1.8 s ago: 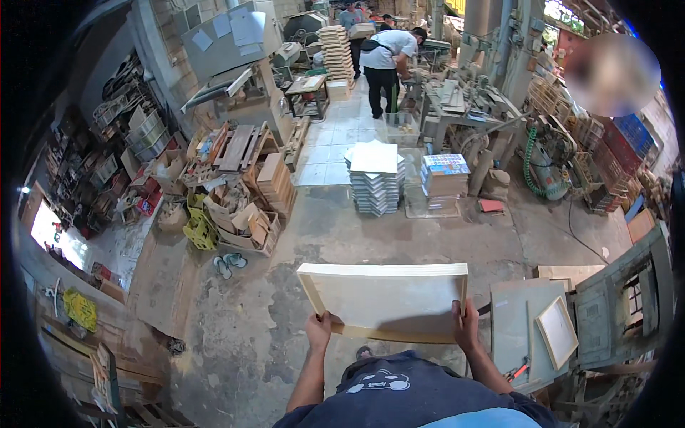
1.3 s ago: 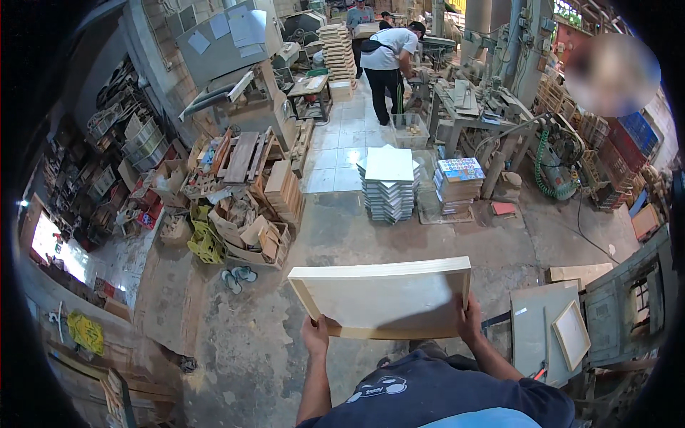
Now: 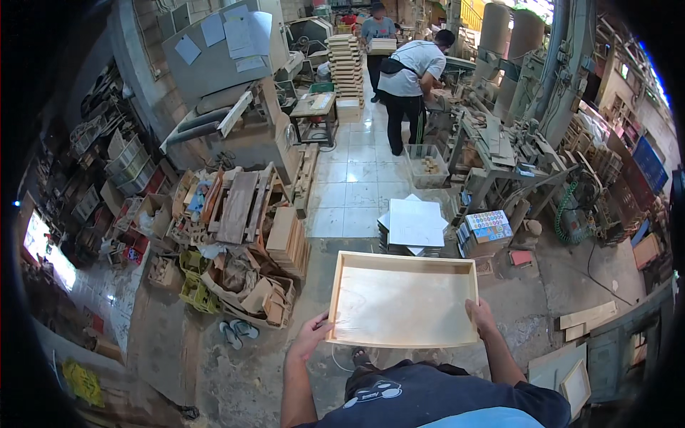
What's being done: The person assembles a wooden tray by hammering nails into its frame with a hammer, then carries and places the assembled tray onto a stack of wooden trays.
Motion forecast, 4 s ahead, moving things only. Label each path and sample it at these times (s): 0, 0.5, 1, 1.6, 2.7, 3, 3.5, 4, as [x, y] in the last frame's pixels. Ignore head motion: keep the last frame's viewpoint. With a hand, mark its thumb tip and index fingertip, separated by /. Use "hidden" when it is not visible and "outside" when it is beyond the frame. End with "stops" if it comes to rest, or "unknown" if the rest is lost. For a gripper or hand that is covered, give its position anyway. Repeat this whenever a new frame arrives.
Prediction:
shallow wooden tray: [405, 300] [463, 326] [485, 361] [477, 348] [503, 350] [505, 343] [516, 331] [512, 327]
left hand: [332, 327]/[332, 312] [166, 359]/[151, 272] [401, 312]/[339, 177] [587, 314]/[574, 252] [399, 371]/[391, 375] [439, 362]/[435, 365] [444, 381]/[438, 385] [429, 390]/[425, 394]
right hand: [467, 301]/[464, 300] [472, 336]/[479, 327] [482, 377]/[489, 376] [482, 354]/[491, 352] [509, 360]/[516, 357] [517, 353]/[520, 350] [524, 342]/[526, 341] [520, 338]/[524, 335]

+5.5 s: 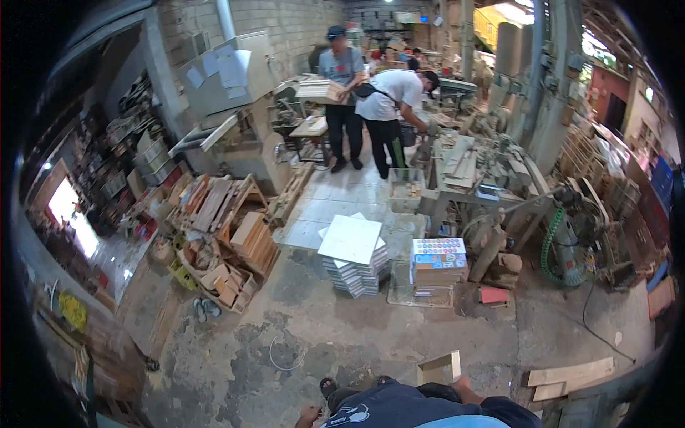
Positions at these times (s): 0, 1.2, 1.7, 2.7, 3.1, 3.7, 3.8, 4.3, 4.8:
shallow wooden tray: [439, 369] [378, 308] [336, 330] [340, 340] [341, 341] [343, 345] [342, 346] [342, 352] [308, 310]
left hand: [322, 407]/[320, 410] [324, 338]/[338, 338] [327, 366]/[332, 364] [330, 375]/[332, 372] [331, 377]/[334, 374] [331, 379]/[336, 376] [330, 381]/[335, 378] [329, 382]/[332, 377] [296, 337]/[301, 333]
right hand: [448, 386]/[457, 383] [421, 326]/[419, 323] [431, 304]/[403, 302] [414, 313]/[402, 308] [412, 317]/[403, 312] [412, 325]/[409, 316] [412, 324]/[409, 315] [387, 308]/[382, 303] [313, 261]/[310, 259]

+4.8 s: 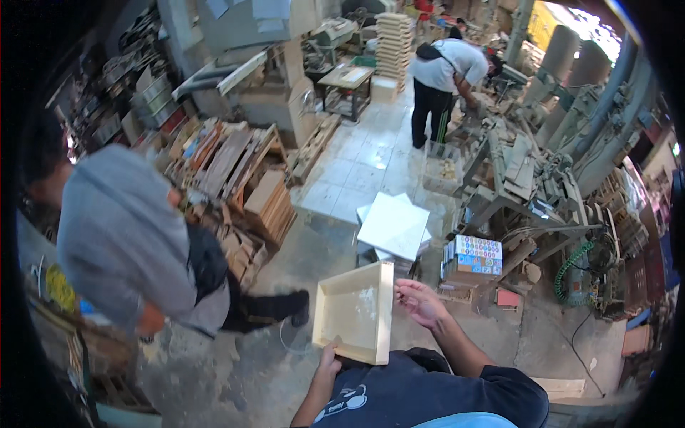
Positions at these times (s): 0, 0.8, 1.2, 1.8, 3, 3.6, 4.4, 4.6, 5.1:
shallow wooden tray: [353, 311] [317, 201] [324, 185] [322, 225] [413, 250] [439, 244] [470, 264] [469, 274] [490, 249]
left hand: [340, 343]/[342, 336] [298, 218]/[302, 218] [304, 196]/[311, 198] [300, 225]/[309, 231] [389, 276]/[396, 278] [409, 246]/[411, 250] [458, 243]/[459, 251] [467, 246]/[456, 247] [479, 183]/[474, 175]
right hand: [403, 288]/[397, 283] [347, 145]/[347, 145] [367, 137]/[366, 137] [373, 138]/[365, 134] [525, 263]/[513, 247] [519, 217]/[503, 203] [470, 230]/[475, 231] [467, 253]/[471, 245] [488, 207]/[488, 186]

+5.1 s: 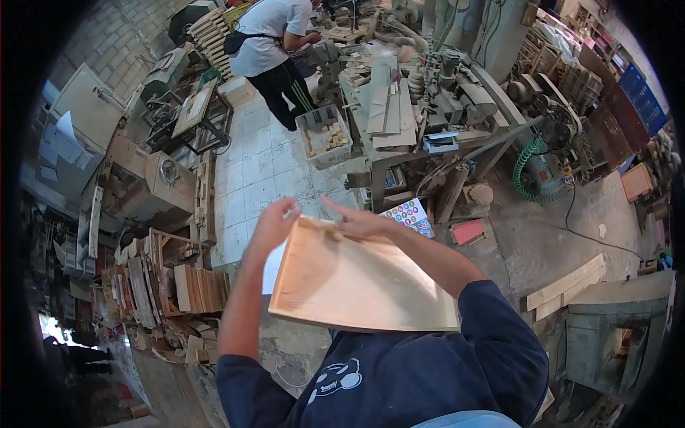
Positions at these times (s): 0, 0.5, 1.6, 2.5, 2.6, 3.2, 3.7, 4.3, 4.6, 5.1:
shallow wooden tray: [362, 280] [350, 290] [347, 287] [348, 292] [348, 292] [348, 293] [347, 291] [347, 294] [342, 293] [291, 316]
left hand: [301, 213]/[294, 201] [301, 167]/[305, 165] [315, 167]/[317, 162] [315, 175]/[316, 168] [315, 175]/[316, 168] [310, 173]/[311, 169] [314, 170]/[315, 164] [314, 175]/[317, 166] [304, 178]/[306, 174] [202, 260]/[208, 261]
right hand: [336, 226]/[324, 196] [351, 204]/[330, 160] [343, 205]/[320, 158] [344, 212]/[319, 167] [344, 213]/[319, 168] [346, 213]/[320, 167] [345, 211]/[317, 166] [343, 216]/[315, 172] [335, 215]/[308, 175] [255, 258]/[232, 233]

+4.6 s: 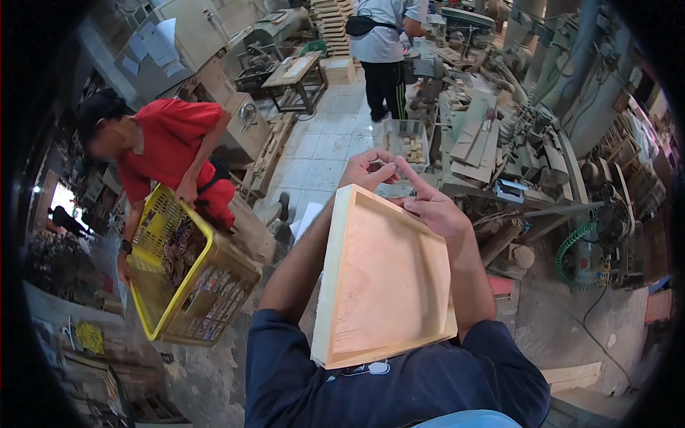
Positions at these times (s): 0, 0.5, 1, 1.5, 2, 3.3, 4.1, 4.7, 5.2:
shallow wooden tray: [382, 278] [336, 284] [279, 273] [244, 256] [238, 206] [317, 78] [346, 59] [336, 72] [333, 73]
left hand: [391, 166]/[394, 163] [261, 199]/[266, 202] [264, 314]/[266, 303] [226, 271]/[231, 275] [221, 210]/[225, 212] [286, 96]/[288, 98] [297, 92]/[298, 94] [295, 79]/[296, 82] [310, 71]/[309, 74]
right hand: [408, 206]/[396, 165] [317, 215]/[303, 185] [249, 233]/[253, 234] [261, 220]/[266, 214] [267, 195]/[274, 206] [324, 84]/[324, 88] [353, 63]/[353, 64] [353, 71]/[356, 71] [346, 67]/[350, 70]

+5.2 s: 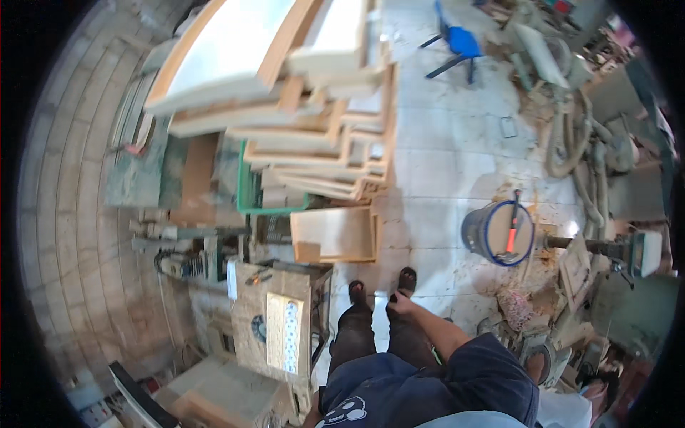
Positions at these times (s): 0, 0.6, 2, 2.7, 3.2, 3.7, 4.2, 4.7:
left hand: [332, 378]/[333, 380] [366, 285]/[364, 287] [454, 79]/[454, 83] [487, 43]/[485, 45] [499, 42]/[495, 45] [498, 76]/[498, 82] [528, 116]/[530, 124] [559, 153]/[560, 159]
right hand: [395, 301]/[401, 288] [499, 272]/[498, 273] [556, 135]/[558, 139] [563, 97]/[560, 101] [558, 84]/[555, 88] [543, 65]/[545, 69] [511, 62]/[510, 66] [489, 68]/[490, 74]

